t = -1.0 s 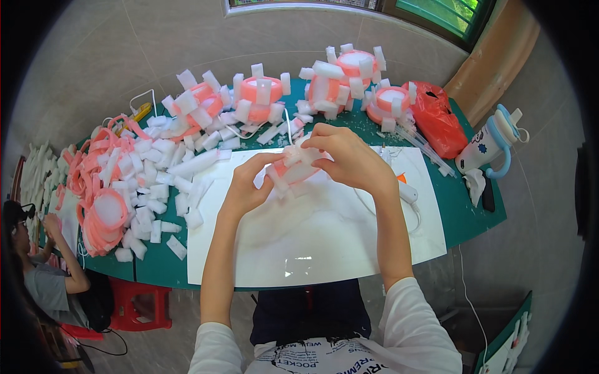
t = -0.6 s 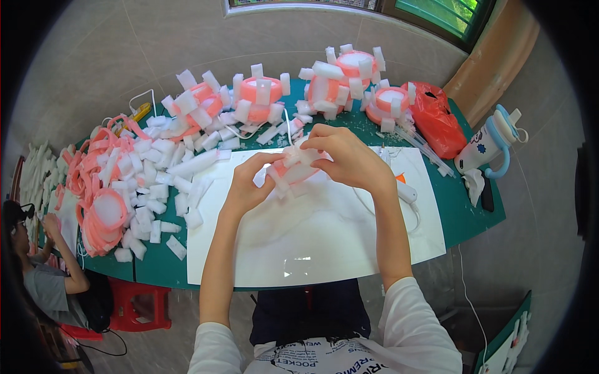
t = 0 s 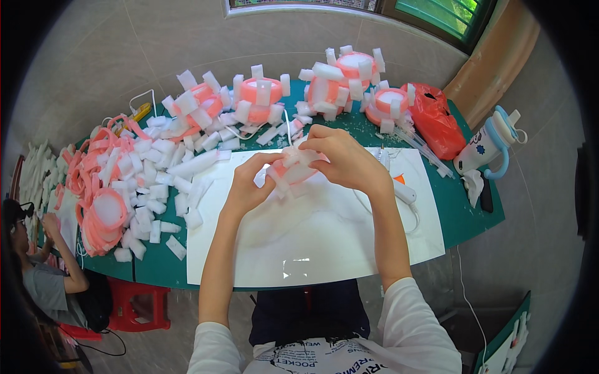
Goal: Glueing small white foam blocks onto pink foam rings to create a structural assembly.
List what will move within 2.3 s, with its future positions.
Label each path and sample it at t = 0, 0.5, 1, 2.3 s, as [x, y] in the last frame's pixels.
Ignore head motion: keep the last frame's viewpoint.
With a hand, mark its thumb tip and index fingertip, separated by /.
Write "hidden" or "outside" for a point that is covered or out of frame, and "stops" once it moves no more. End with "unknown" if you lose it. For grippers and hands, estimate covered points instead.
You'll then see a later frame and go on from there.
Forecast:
right hand: [313, 164]/[304, 149] [318, 157]/[305, 147] [348, 146]/[343, 143] [312, 153]/[303, 138]

